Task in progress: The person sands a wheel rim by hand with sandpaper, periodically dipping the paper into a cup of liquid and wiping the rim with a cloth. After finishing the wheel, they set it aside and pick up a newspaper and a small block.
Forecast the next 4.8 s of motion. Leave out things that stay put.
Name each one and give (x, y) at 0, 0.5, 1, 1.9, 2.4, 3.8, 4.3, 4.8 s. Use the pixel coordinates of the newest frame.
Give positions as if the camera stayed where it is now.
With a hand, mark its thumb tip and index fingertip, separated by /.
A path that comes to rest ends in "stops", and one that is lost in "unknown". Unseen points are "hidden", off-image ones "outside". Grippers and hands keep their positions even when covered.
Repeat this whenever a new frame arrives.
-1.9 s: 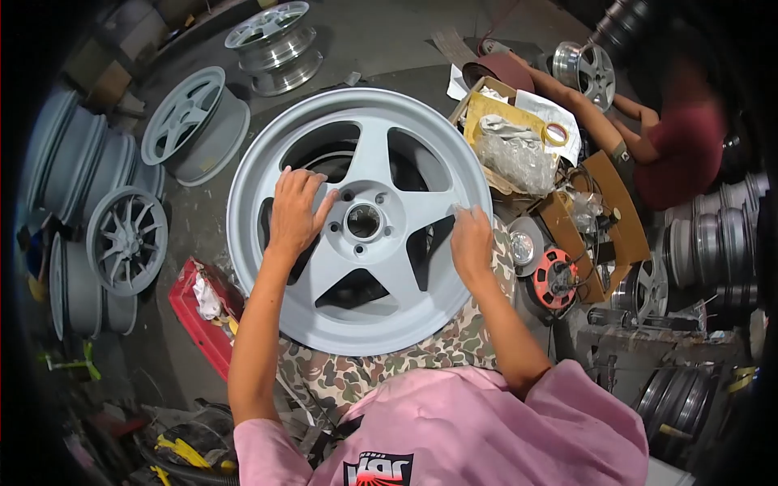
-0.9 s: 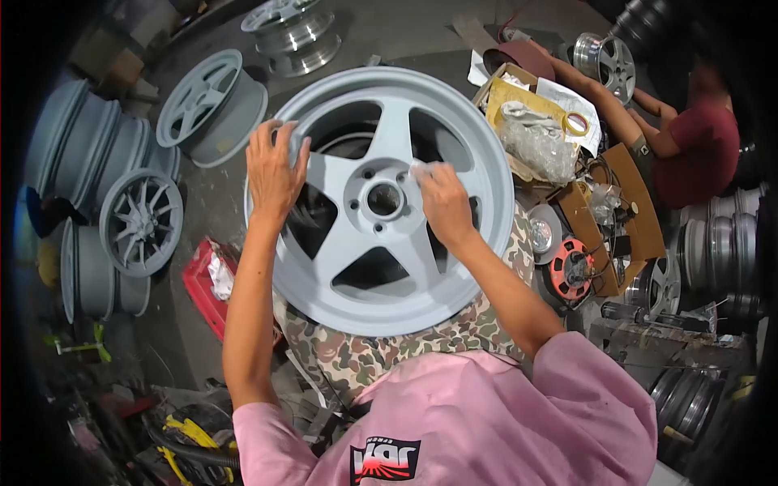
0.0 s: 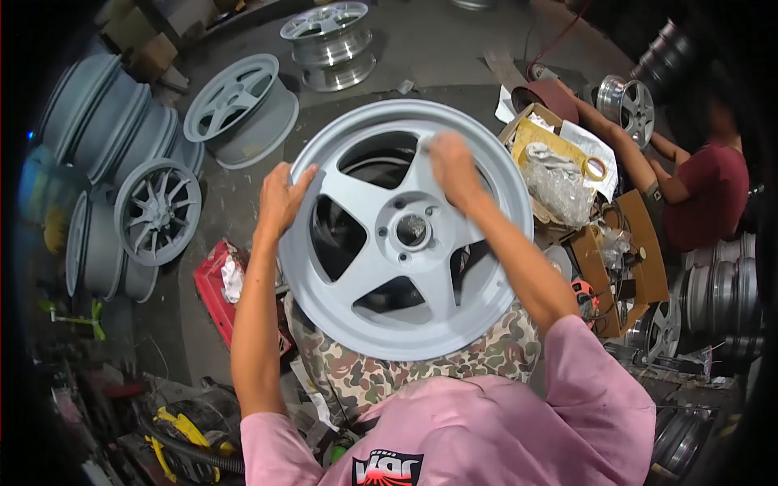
small piece of sandpaper: (430, 143) (459, 220) (363, 228) (395, 271) (443, 194) (317, 190) (354, 214) (381, 217)
left hand: (313, 168)/(296, 177) (315, 168)/(299, 179) (315, 167)/(298, 177) (313, 166)/(299, 171) (316, 171)/(300, 179) (290, 155)/(298, 179) stops
right hand: (435, 164)/(424, 152) (460, 225)/(448, 208) (379, 240)/(368, 233) (408, 285)/(391, 273) (453, 210)/(441, 200) (336, 207)/(322, 198) (369, 229)/(355, 218) (389, 234)/(378, 223)

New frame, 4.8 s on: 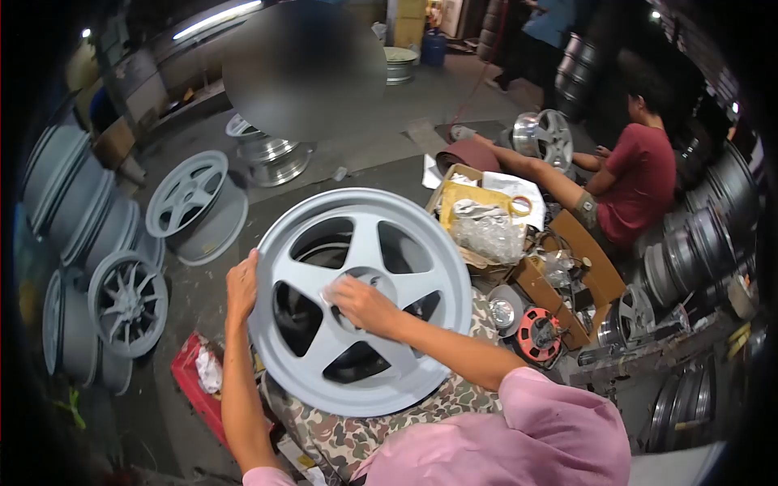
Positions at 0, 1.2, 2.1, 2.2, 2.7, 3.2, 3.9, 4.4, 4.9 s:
small piece of sandpaper: (332, 293) (417, 308) (386, 357) (378, 372) (382, 384) (382, 387) (312, 378) (267, 302) (285, 341)
left hand: (252, 252)/(255, 269) (336, 369)/(308, 337) (260, 300)/(237, 287) (265, 306)/(246, 295) (258, 308)/(249, 303) (256, 306)/(253, 304) (258, 308)/(259, 309) (248, 309)/(254, 308) (249, 310)/(253, 305)
right hand: (341, 306)/(331, 298) (417, 307)/(415, 304) (393, 371)/(396, 364) (390, 382)/(388, 373) (381, 390)/(380, 386) (384, 390)/(380, 386) (330, 384)/(307, 372) (267, 307)/(272, 309) (282, 347)/(293, 343)

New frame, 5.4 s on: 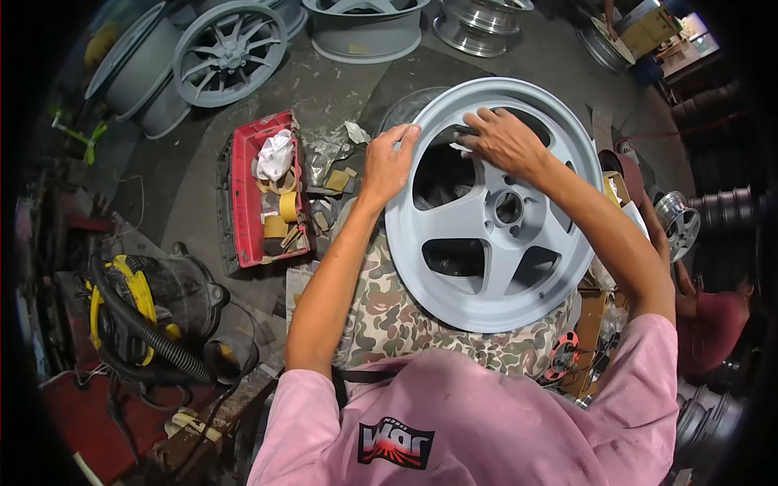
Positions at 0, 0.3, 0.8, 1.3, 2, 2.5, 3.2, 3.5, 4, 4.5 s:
small piece of sandpaper: (462, 142) (458, 203) (483, 194) (472, 147) (475, 203) (520, 118) (523, 170) (510, 114) (526, 100) (573, 167)
left hand: (414, 127)/(412, 125) (417, 130)/(414, 127) (416, 131)/(413, 128) (417, 131)/(414, 128) (416, 131)/(416, 129) (423, 138)/(410, 122) (438, 141)/(429, 93) (436, 139)/(426, 103) (424, 153)/(420, 105) (457, 241)/(455, 193)
right hand: (471, 151)/(471, 143) (468, 189)/(476, 200) (486, 200)/(492, 196) (475, 164)/(481, 155) (473, 204)/(477, 199) (534, 109)/(511, 112) (521, 164)/(535, 179) (520, 100)/(511, 108) (540, 99)/(525, 108) (576, 181)/(576, 179)

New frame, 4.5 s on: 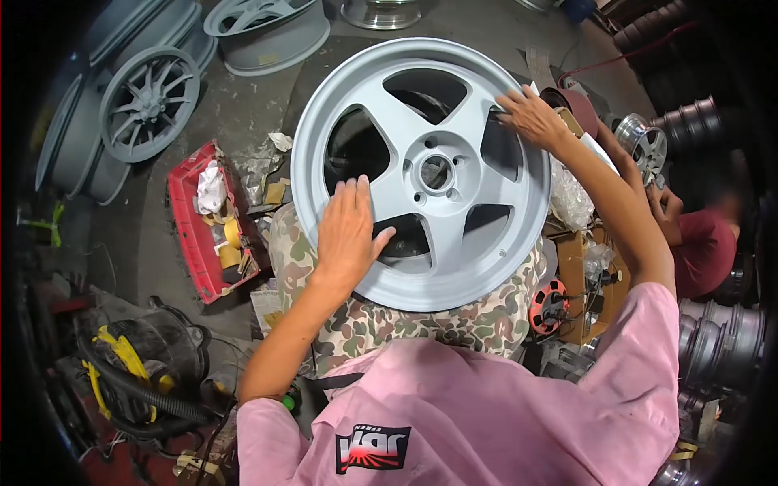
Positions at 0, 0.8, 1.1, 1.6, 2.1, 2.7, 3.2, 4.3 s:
small piece of sandpaper: (502, 112) (479, 259) (501, 240) (416, 272) (333, 240) (347, 108) (443, 231) (422, 280)
left hand: (384, 225)/(364, 177) (411, 288)/(388, 271) (426, 305)/(403, 277) (398, 311)/(378, 270) (305, 213)/(286, 191) (299, 206)/(291, 186) (317, 228)/(313, 212) (269, 223)/(265, 213)
right hand: (509, 126)/(510, 123) (479, 272)/(475, 258) (501, 255)/(503, 245) (415, 288)/(414, 274) (340, 259)/(328, 229) (343, 126)/(345, 117) (441, 251)/(436, 236) (426, 288)/(425, 282)

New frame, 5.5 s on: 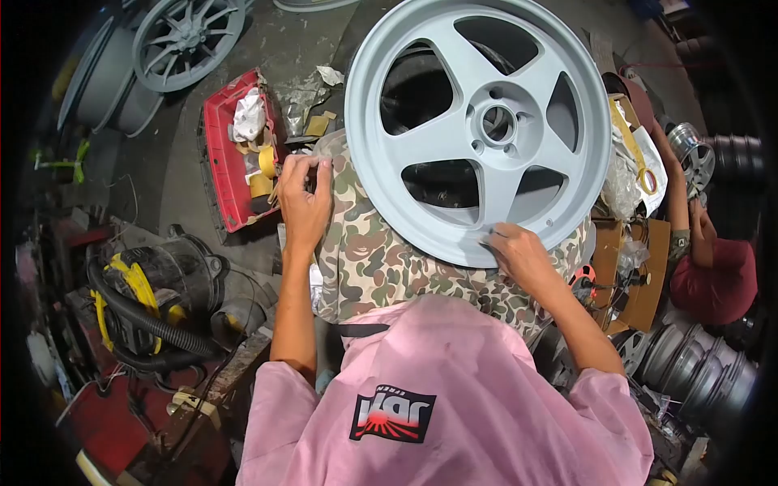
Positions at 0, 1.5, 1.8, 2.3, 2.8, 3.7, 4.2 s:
grey five-spoke wheel rim: (496, 123) (496, 123) (496, 123) (498, 124) (503, 115) (494, 87) (494, 89)
small piece of sandpaper: (487, 238) (402, 45) (534, 1) (578, 159) (546, 219) (501, 160) (490, 149)
left hand: (326, 164)/(322, 165) (323, 145)/(322, 139) (351, 130)/(352, 123) (438, 162)/(432, 114) (434, 162)/(441, 136) (463, 111)/(448, 62) (386, 63)/(373, 38)
right hand: (493, 253)/(485, 242) (418, 57)/(411, 55) (526, 16)/(523, 0) (581, 178)/(582, 178) (549, 224)/(545, 215) (511, 181)/(498, 154) (497, 169)/(486, 155)

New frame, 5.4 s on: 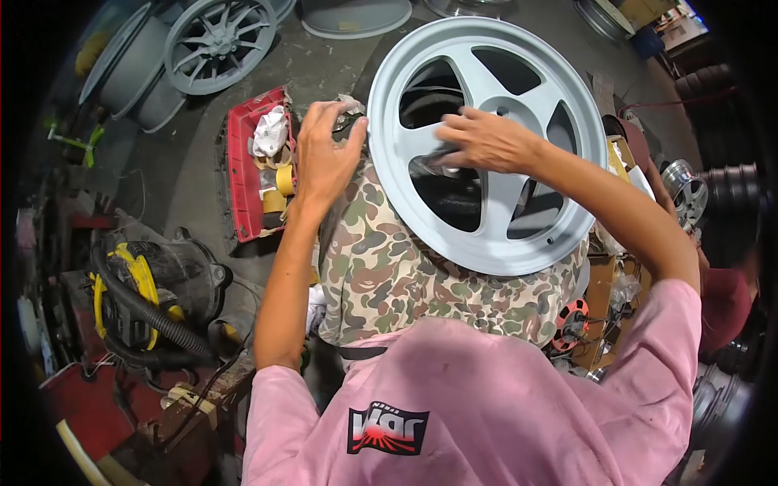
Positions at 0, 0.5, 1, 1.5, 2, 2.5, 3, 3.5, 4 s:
grey five-spoke wheel rim: (501, 131) (500, 151) (502, 156) stops
small piece of sandpaper: (440, 158) (479, 202) (477, 249) (457, 254) (454, 194) (555, 236) (511, 258) (521, 220) (592, 185)
left hand: (362, 123)/(353, 106) (439, 172)/(434, 139) (448, 161)/(444, 141) (383, 119)/(385, 116) (428, 165)/(428, 143) (455, 187)/(457, 142) (431, 183)/(446, 141) (461, 282)/(452, 246) (379, 218)/(369, 210)
right hand: (461, 161)/(442, 158) (486, 217)/(483, 203) (475, 257)/(472, 249) (452, 266)/(451, 254) (466, 184)/(450, 187) (547, 242)/(551, 231) (514, 270)/(512, 257) (522, 223)/(515, 231) (601, 192)/(591, 189)

